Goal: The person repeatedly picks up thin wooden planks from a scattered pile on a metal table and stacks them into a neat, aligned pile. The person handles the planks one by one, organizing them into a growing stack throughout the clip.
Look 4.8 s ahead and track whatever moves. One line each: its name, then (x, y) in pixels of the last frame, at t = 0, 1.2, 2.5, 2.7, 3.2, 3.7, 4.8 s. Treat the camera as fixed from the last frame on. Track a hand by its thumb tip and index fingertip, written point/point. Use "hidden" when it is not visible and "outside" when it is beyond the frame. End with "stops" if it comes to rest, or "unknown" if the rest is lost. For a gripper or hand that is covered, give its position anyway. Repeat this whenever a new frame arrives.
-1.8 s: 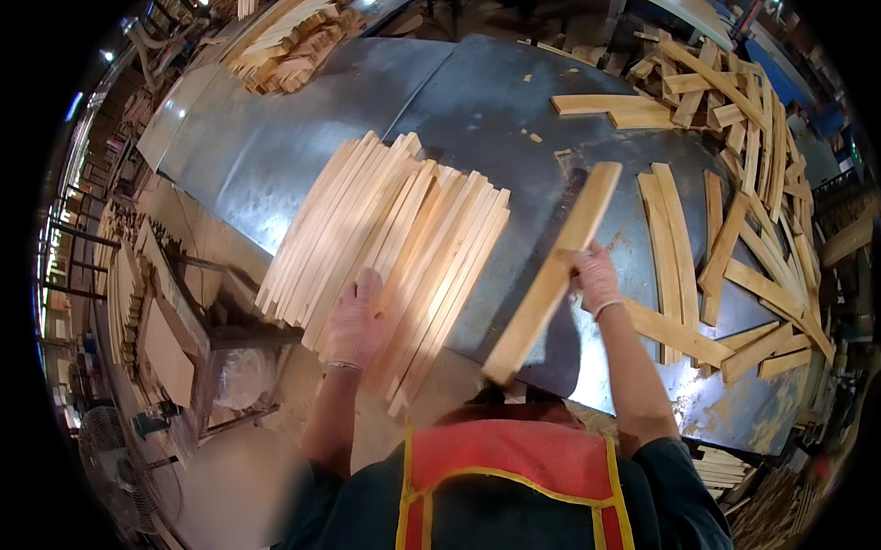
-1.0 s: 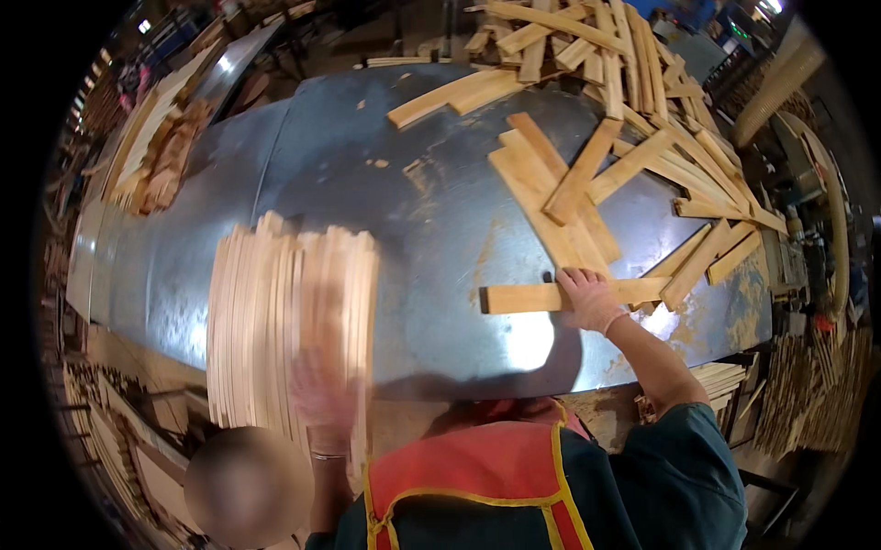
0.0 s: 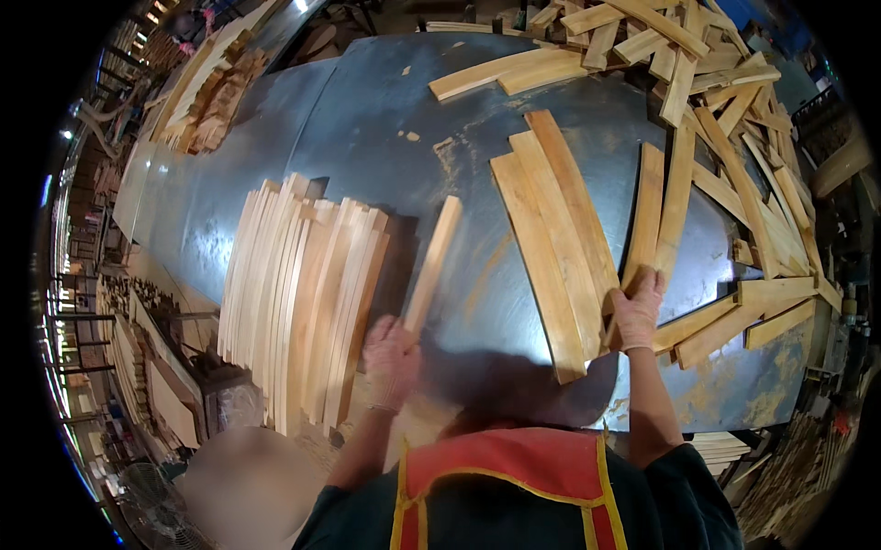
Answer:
wooden plank: (427, 282) (372, 324) hidden hidden hidden hidden hidden
wooden plank: (643, 227) (533, 219) (652, 206) (652, 206) (652, 206) (652, 206) hidden
wooden plank: (676, 199) (676, 199) (676, 199) (689, 201) (622, 251) (597, 244) hidden
wooden plank: hidden hidden (773, 254) (773, 254) (739, 220) (650, 265) hidden
left hand: (412, 342)/(399, 321) (462, 326)/(434, 291) (403, 351)/(383, 315) (428, 351)/(411, 313) (543, 365)/(536, 314) (516, 353)/(521, 310) (421, 396)/(404, 364)
right hand: (620, 292)/(645, 266) (555, 290)/(560, 254) (538, 294)/(546, 281) (654, 268)/(673, 257) (707, 235)/(713, 201) (592, 270)/(598, 257) (420, 371)/(433, 352)

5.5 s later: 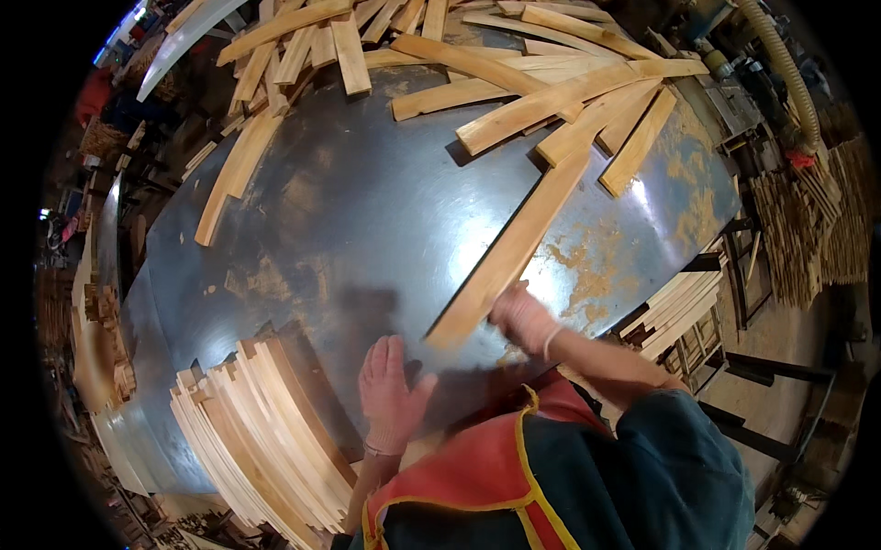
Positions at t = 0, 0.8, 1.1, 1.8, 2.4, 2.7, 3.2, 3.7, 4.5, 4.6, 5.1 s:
wooden plank: (439, 295) (348, 367) (314, 414) hidden hidden hidden hidden hidden hidden hidden hidden
wooden plank: (509, 247) (425, 262) (369, 332) (328, 409) hidden hidden hidden hidden hidden hidden hidden
wooden plank: (551, 103) (551, 103) (551, 103) (551, 103) (523, 120) (431, 251) (392, 303) (330, 407) hidden hidden hidden
wooden plank: (475, 65) (475, 65) (475, 65) (475, 65) (475, 65) (466, 63) (439, 219) (344, 381) hidden hidden hidden
bundle of wooden planks: hidden hidden hidden hidden hidden hidden hidden hidden (363, 379) (359, 383) (342, 360)
left hand: (428, 380)/(395, 340) (393, 444)/(372, 426) (367, 463)/(330, 453) (293, 512)/(261, 509) (400, 392)/(355, 361) (425, 357)/(383, 322) (412, 348)/(411, 327) (393, 458)/(362, 439) (371, 496)/(370, 488) (343, 477)/(337, 475) (318, 390)/(298, 391)
right hand: (497, 302)/(497, 298) (419, 282)/(432, 254) (342, 353)/(354, 335) (448, 334)/(448, 310) (485, 176)/(468, 162) (496, 118)/(494, 96) (471, 309)/(460, 294) (368, 417)/(368, 394) (348, 370)/(358, 329) (343, 367)/(349, 330) (334, 347)/(341, 326)

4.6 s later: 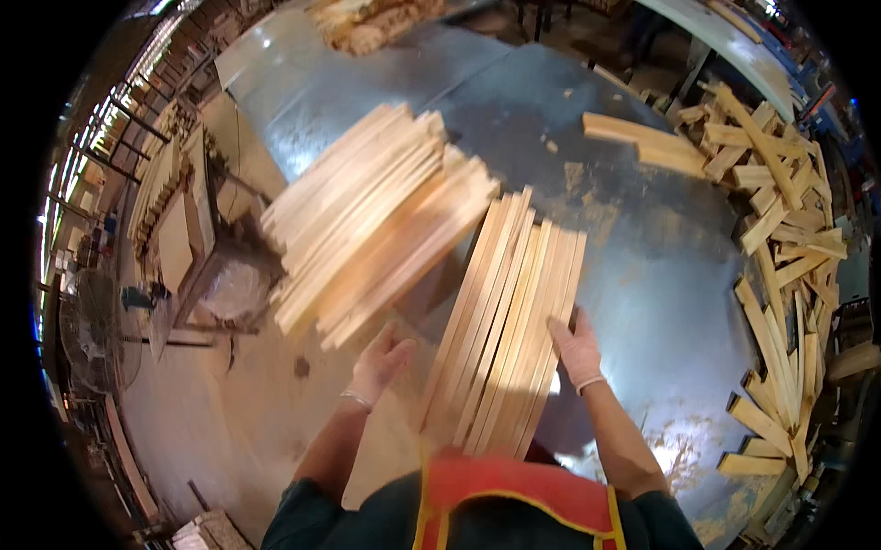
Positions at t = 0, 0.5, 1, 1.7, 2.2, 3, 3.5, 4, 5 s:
bundle of wooden planks: (507, 327) (538, 310) (628, 221) (502, 328) (482, 310) (465, 306) (466, 293) hidden hidden
wooden plank: (760, 425) (760, 425) (760, 425) (760, 425) (760, 425) (760, 425) (760, 425) (760, 425) (604, 367)
left hand: (412, 345)/(396, 329) (527, 304)/(500, 275) (542, 268)/(548, 210) (409, 337)/(423, 306) (464, 347)/(458, 312) (461, 241)/(455, 228) (366, 255)/(366, 220) (534, 375)/(565, 341) (579, 408)/(578, 397)
right hand: (551, 322)/(571, 310) (576, 311)/(580, 304) (637, 322)/(684, 282) (526, 365)/(548, 360) (534, 286)/(544, 286) (532, 342)/(550, 314) (509, 384)/(522, 363) (713, 428)/(710, 425) (642, 440)/(648, 423)

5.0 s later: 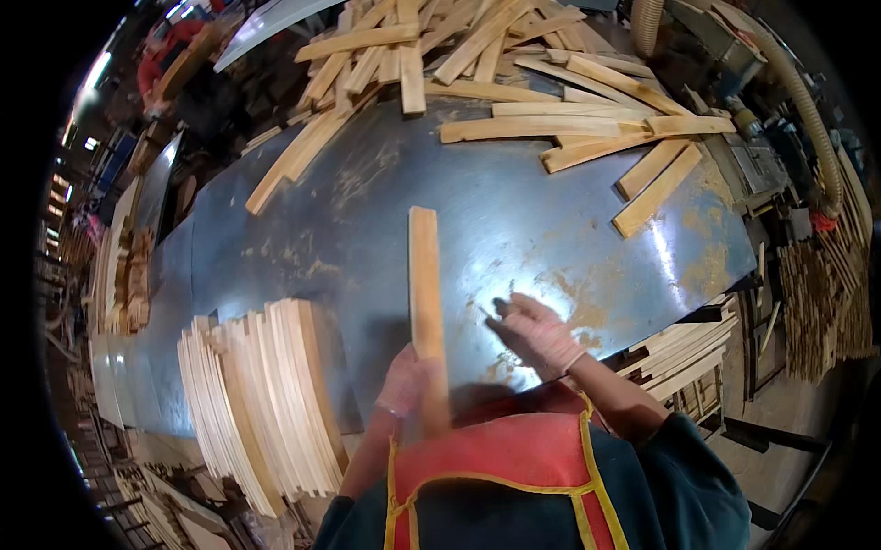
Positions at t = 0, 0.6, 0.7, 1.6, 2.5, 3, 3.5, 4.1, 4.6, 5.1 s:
wooden plank: (658, 188) (667, 177) (667, 177) (541, 240) hidden hidden hidden hidden hidden hidden
wooden plank: (691, 125) (691, 125) (691, 125) (672, 123) (552, 216) outside stops
wooden plank: (523, 129) (523, 129) (523, 129) (523, 129) (523, 129) (523, 129) (523, 129) (501, 202) (381, 291) (325, 346)
wooden plank: (571, 110) (571, 110) (571, 110) (571, 110) (571, 110) (571, 110) (571, 110) (526, 193) (464, 219) (464, 219)
pair of wooden planks: hidden (606, 136) (606, 136) (606, 136) (606, 136) (606, 136) (606, 136) (606, 136) (606, 136) (627, 212)
wooden plank: hidden hidden hidden hidden hidden (601, 92) (602, 102) (625, 120) stops
left hand: (431, 366)/(429, 358) (387, 363)/(367, 346) (403, 350)/(383, 333) (504, 324)/(487, 302) (354, 422)/(326, 406) (467, 324)/(445, 295) (475, 283)/(444, 282) (457, 311)/(432, 285) (410, 324)/(407, 318) (347, 387)/(315, 365)
right hand: (503, 323)/(500, 304) (615, 240)/(611, 218) (615, 234)/(610, 213) (649, 132)/(644, 130) (552, 299)/(544, 285) (538, 125)/(537, 117) (576, 108)/(588, 99) (540, 221)/(551, 220) (424, 384)/(414, 361) (625, 216)/(642, 207)

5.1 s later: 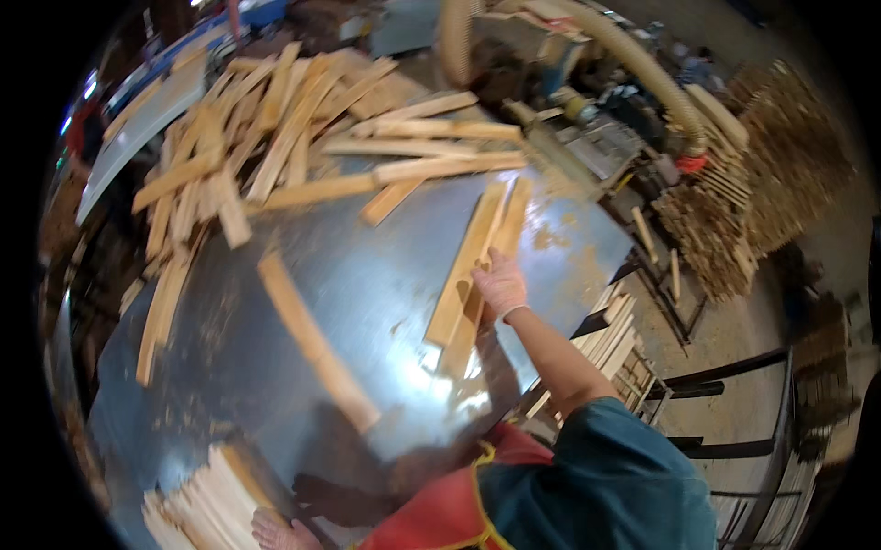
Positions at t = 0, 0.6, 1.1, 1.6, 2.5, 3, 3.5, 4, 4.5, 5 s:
wooden plank: (317, 341) (318, 332) (327, 417) (272, 473) hidden hidden hidden hidden hidden hidden
pair of wooden planks: (468, 272) (418, 292) (359, 413) (286, 482) hidden hidden hidden hidden hidden hidden
wooden plank: (507, 241) (507, 241) (507, 241) (507, 241) (334, 338) (329, 346) (328, 347) (328, 447) (298, 516) hidden
wooden plank: (450, 166) (450, 166) (450, 166) (450, 166) (450, 166) (450, 166) (424, 253) (426, 367) (419, 394) (419, 394)
wooden plank: (447, 129) (447, 129) (447, 129) (447, 129) (447, 129) (432, 137) (403, 225) (379, 321) (325, 442) (338, 474)
wooden plank: (399, 147) (399, 147) (399, 147) (399, 147) (399, 147) (399, 147) (361, 213) (375, 300) (314, 414) (318, 499)
left hand: (291, 523)/(255, 514) (360, 400)/(323, 373) (372, 466)/(350, 445) (326, 533)/(284, 517) (359, 381)/(313, 365) (357, 405)/(315, 386) (357, 378)/(315, 365) (337, 442)/(327, 425) (342, 507)/(305, 498) (384, 548)/(363, 538)
right hand: (469, 274)/(486, 255) (404, 293)/(427, 256) (347, 425)/(351, 393) (372, 372)/(370, 349) (444, 171)/(455, 148) (442, 145)/(438, 124) (430, 249)/(423, 206) (411, 354)/(399, 329) (330, 438)/(332, 441) (327, 476)/(337, 468)

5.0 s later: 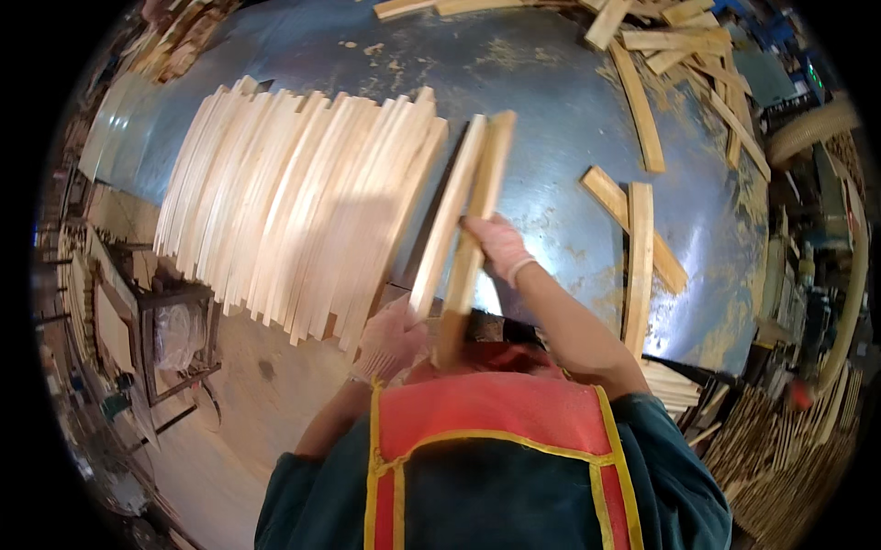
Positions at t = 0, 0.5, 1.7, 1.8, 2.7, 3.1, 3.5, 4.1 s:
wooden plank: (639, 268) (645, 249) hidden hidden hidden hidden hidden hidden
wooden plank: (639, 106) (639, 106) (633, 89) (630, 98) (548, 192) hidden hidden hidden
bundle of wooden planks: hidden hidden hidden hidden hidden (415, 233) (453, 237) (471, 213)
left hand: (426, 323)/(413, 296) (392, 301)/(380, 261) (436, 230)/(426, 192) (437, 231)/(427, 191) (423, 268)/(403, 231) (300, 327)/(288, 329) (409, 343)/(419, 336) (466, 203)/(425, 193)
right hand: (466, 224)/(471, 230) (613, 260)/(644, 246) (633, 143)/(644, 133) (639, 150)/(655, 139) (549, 236)/(549, 207) (438, 296)/(436, 264) (503, 222)/(521, 206) (506, 185)/(510, 178)

